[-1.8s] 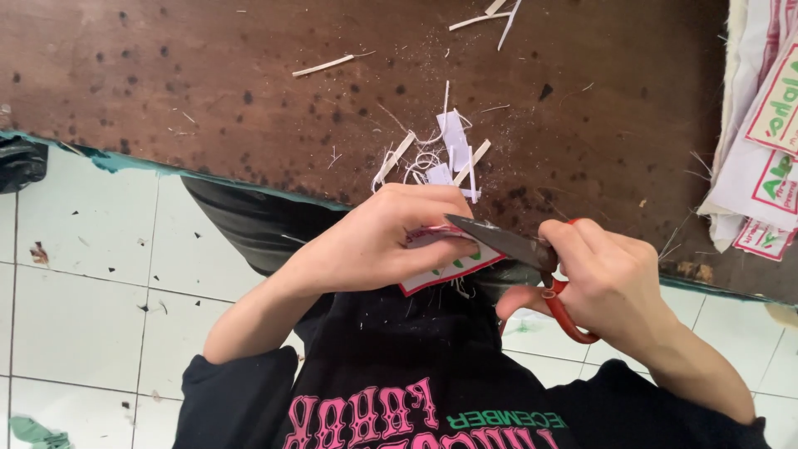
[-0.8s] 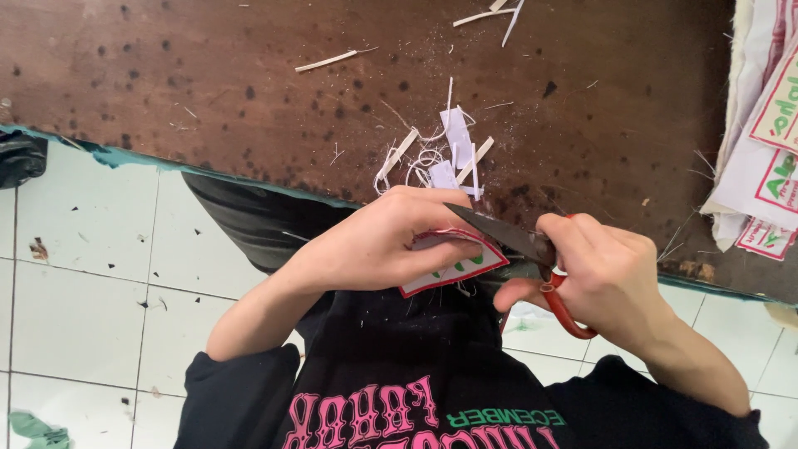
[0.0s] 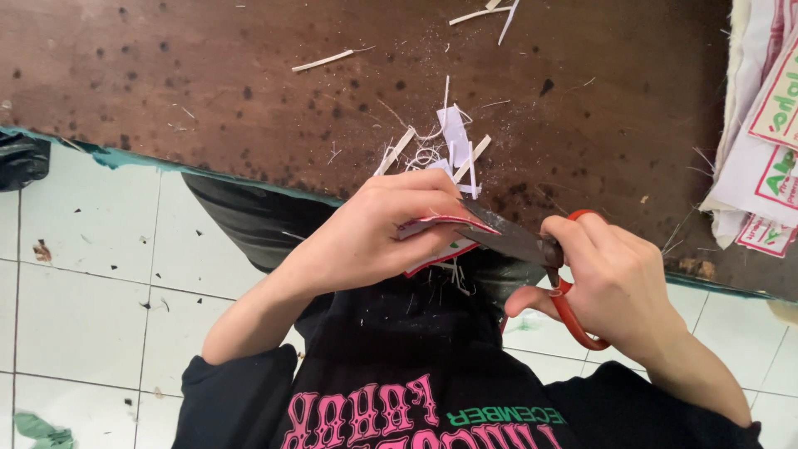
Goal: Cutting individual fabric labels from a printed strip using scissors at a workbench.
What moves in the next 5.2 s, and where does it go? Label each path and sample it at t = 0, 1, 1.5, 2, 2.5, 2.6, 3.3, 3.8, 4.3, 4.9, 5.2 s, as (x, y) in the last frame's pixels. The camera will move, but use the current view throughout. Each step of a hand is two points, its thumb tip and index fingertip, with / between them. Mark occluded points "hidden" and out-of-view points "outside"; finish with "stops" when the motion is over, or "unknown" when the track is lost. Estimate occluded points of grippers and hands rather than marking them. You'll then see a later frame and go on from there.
red-handled scissors: (547, 253) (517, 318) (479, 335) (486, 342) (534, 314) (544, 310) (558, 289) (545, 276) stops
single Alpha fabric label: (443, 239) outside (243, 84) (243, 84) (243, 84) (243, 84) hidden hidden hidden hidden hidden
strip of printed Alpha labels: hidden (706, 53) (542, 51) (525, 31) (598, 177) (611, 197) (608, 177) (605, 171) (600, 168) (603, 161) (608, 162)
left hand: (459, 224)/(479, 229) (413, 24)/outside (526, 138)/(528, 95) (527, 109)/(534, 94) (460, 183)/(455, 180) (468, 201)/(455, 193) (503, 218)/(470, 194) (500, 216)/(519, 180) (504, 213)/(516, 178) (514, 204)/(511, 173) (511, 201)/(502, 197)
right hand: (499, 306)/(550, 234) (530, 338)/(479, 327) (489, 349)/(451, 356) (499, 354)/(457, 363) (578, 334)/(481, 300) (593, 331)/(492, 294) (594, 323)/(506, 282) (572, 327)/(500, 280) (566, 321)/(499, 279) (558, 312)/(501, 282) (570, 318)/(497, 276)

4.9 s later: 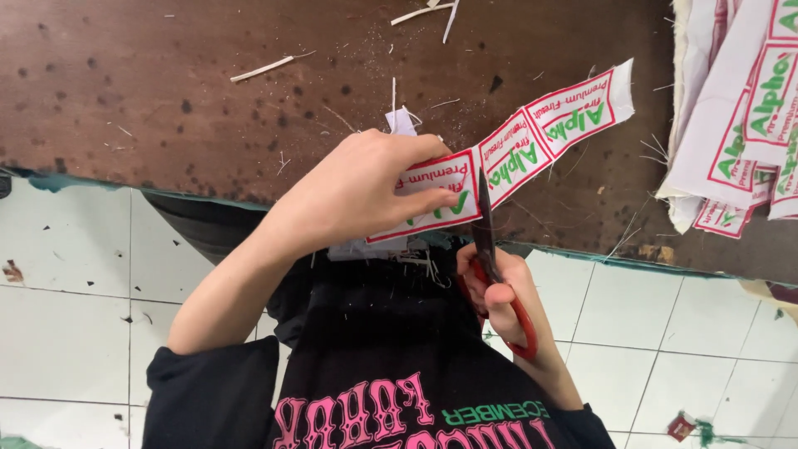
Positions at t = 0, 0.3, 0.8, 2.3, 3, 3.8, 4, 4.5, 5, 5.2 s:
red-handled scissors: (489, 264) (489, 265) (483, 261) (478, 267) (476, 265) (467, 264) (464, 266) (457, 263) stops
strip of printed Alpha labels: (514, 155) (516, 155) (513, 154) (527, 138) (521, 136) (514, 130) (511, 126) (497, 118) (492, 121) (491, 120)
left hand: (450, 199)/(449, 168) (448, 196)/(441, 192) (448, 197)/(441, 180) (441, 201)/(434, 208) (437, 196)/(430, 201) (435, 200)/(424, 213) (434, 201)/(423, 215) (420, 205)/(416, 213) stops
right hand: (500, 303)/(457, 275) (509, 308)/(452, 269) (487, 299)/(451, 269) (495, 312)/(443, 280) (491, 309)/(445, 279) (484, 314)/(445, 291) (479, 305)/(449, 290) (488, 301)/(443, 295) (464, 295)/(449, 292) (471, 279)/(439, 283)

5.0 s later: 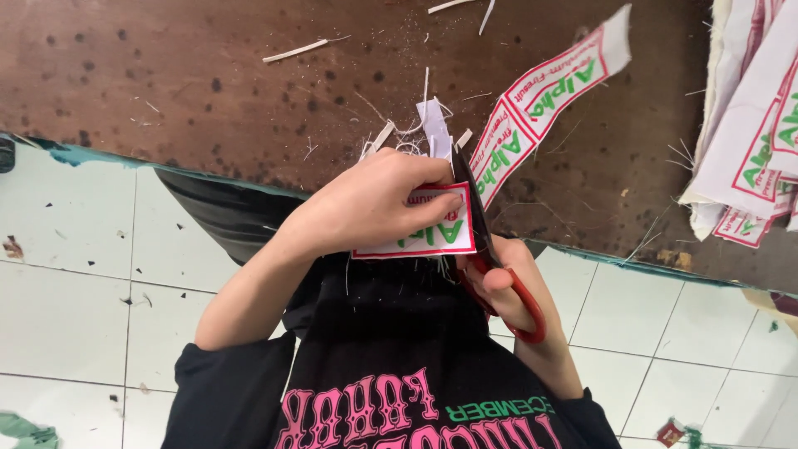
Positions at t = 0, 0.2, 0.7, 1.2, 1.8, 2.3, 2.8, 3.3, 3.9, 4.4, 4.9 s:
red-handled scissors: (486, 254) (485, 251) (483, 254) (491, 258) (524, 276) (507, 257) (533, 231) (495, 269) (495, 271) (492, 266) (489, 259)
single Alpha fabric label: (421, 227) (425, 227) (414, 229) (440, 203) (407, 176) (427, 192) (443, 224) (403, 195) (410, 208) stops
left hand: (451, 198)/(447, 202) (449, 198)/(443, 200) (444, 203)/(439, 203) (425, 182)/(412, 164) (437, 190)/(450, 222) (436, 194)/(477, 176) (503, 252)/(499, 254) (468, 192)/(471, 200) (482, 198)/(474, 204) (481, 208)/(467, 207) (482, 213)/(467, 219)
right hand: (496, 289)/(472, 286) (503, 273)/(461, 277) (498, 289)/(471, 286) (458, 282)/(454, 276) (520, 348)/(481, 256) (469, 264)/(461, 262) (496, 222)/(481, 225) (524, 310)/(445, 260) (517, 330)/(452, 264) (510, 322)/(452, 273) (509, 313)/(463, 292)

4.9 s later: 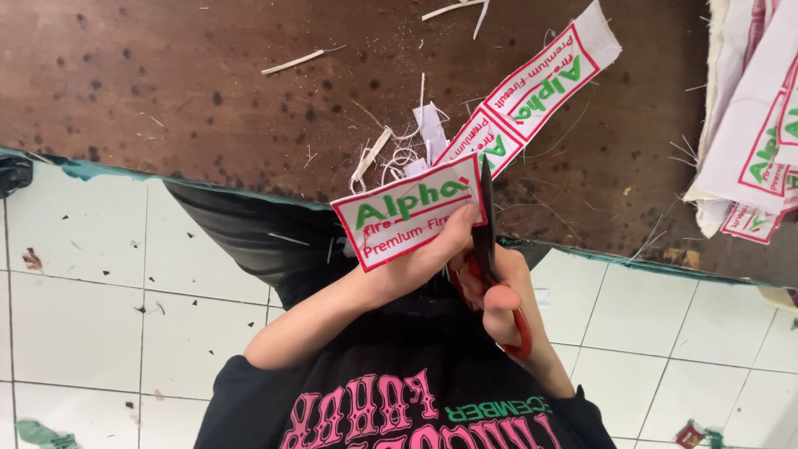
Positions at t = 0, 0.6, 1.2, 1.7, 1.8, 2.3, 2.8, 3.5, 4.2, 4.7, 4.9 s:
red-handled scissors: (486, 262) (482, 264) (480, 262) (499, 240) (515, 250) (530, 249) (529, 252) (520, 249) (517, 244) stops
single Alpha fabric label: (409, 211) (408, 207) (413, 211) (419, 212) (409, 202) (402, 189) (414, 206) (411, 205) (403, 195) (409, 196) (409, 188)
left hand: (479, 216)/(465, 222) (482, 216)/(467, 231) (484, 218)/(465, 239) (474, 207)/(472, 213) (457, 192)/(471, 189) (464, 209)/(465, 234) (476, 222)/(442, 246) (474, 225)/(457, 246) (457, 211)/(467, 203) (461, 214)/(474, 195) (448, 207)/(453, 183)
right hand: (505, 316)/(463, 295) (506, 324)/(450, 282) (499, 321)/(460, 286) (531, 289)/(465, 261) (539, 302)/(472, 256) (475, 306)/(532, 227) (475, 309)/(529, 235) (469, 309)/(523, 233) (466, 293)/(519, 226) stops

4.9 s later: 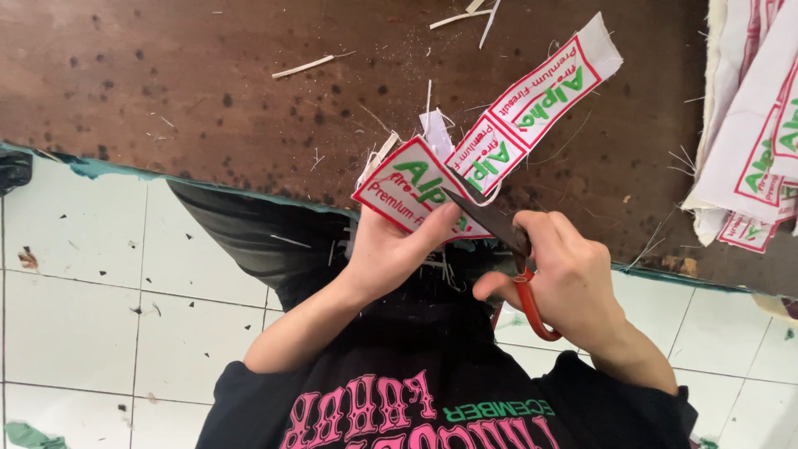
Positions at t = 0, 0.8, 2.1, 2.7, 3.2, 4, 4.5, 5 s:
red-handled scissors: (516, 243) (507, 240) (503, 232) (502, 230) (498, 228) (492, 227) (513, 237) (530, 236)
single Alpha fabric label: (416, 191) (425, 202) (430, 210) (435, 217) (439, 223) (439, 228) (431, 213) (445, 220)
left hand: (455, 211)/(459, 187) (460, 215)/(467, 193) (450, 199)/(456, 182) (460, 206)/(464, 188) (449, 196)/(444, 201) (453, 202)/(447, 208) (426, 183)/(430, 182) (448, 206)/(457, 193)
right hand: (468, 292)/(518, 231) (461, 296)/(508, 225) (458, 283)/(503, 222) (457, 277)/(500, 221) (449, 286)/(498, 211) (448, 296)/(486, 214) (473, 279)/(489, 237) (495, 237)/(482, 227)

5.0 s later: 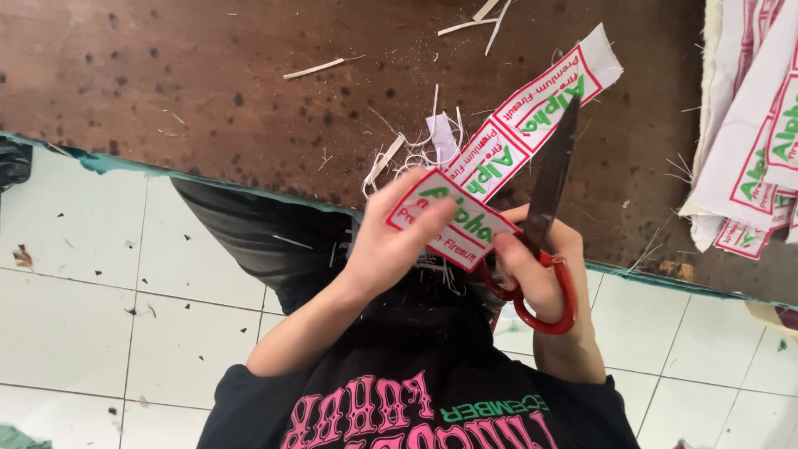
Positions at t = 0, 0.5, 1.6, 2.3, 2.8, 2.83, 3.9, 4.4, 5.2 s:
red-handled scissors: (534, 237) (532, 245) (539, 265) (532, 264) (532, 257) (531, 257) (519, 254) (530, 253) (581, 271)
single Alpha fabric label: (451, 220) (435, 199) (458, 250) (467, 259) (464, 259) (464, 259) (461, 265) (464, 238) (439, 196)
left hand: (456, 204)/(463, 192) (427, 189)/(443, 191) (477, 229)/(490, 227) (465, 232)/(467, 236) (470, 232)/(475, 237) (470, 232)/(473, 237) (470, 237)/(467, 239) (463, 219)/(464, 219) (427, 147)/(433, 149)
right hand: (499, 237)/(486, 228) (538, 270)/(486, 227) (483, 318)/(541, 236) (477, 309)/(545, 245) (482, 316)/(533, 225) (481, 317)/(531, 224) (474, 302)/(523, 239) (489, 315)/(528, 231) (566, 307)/(535, 271)

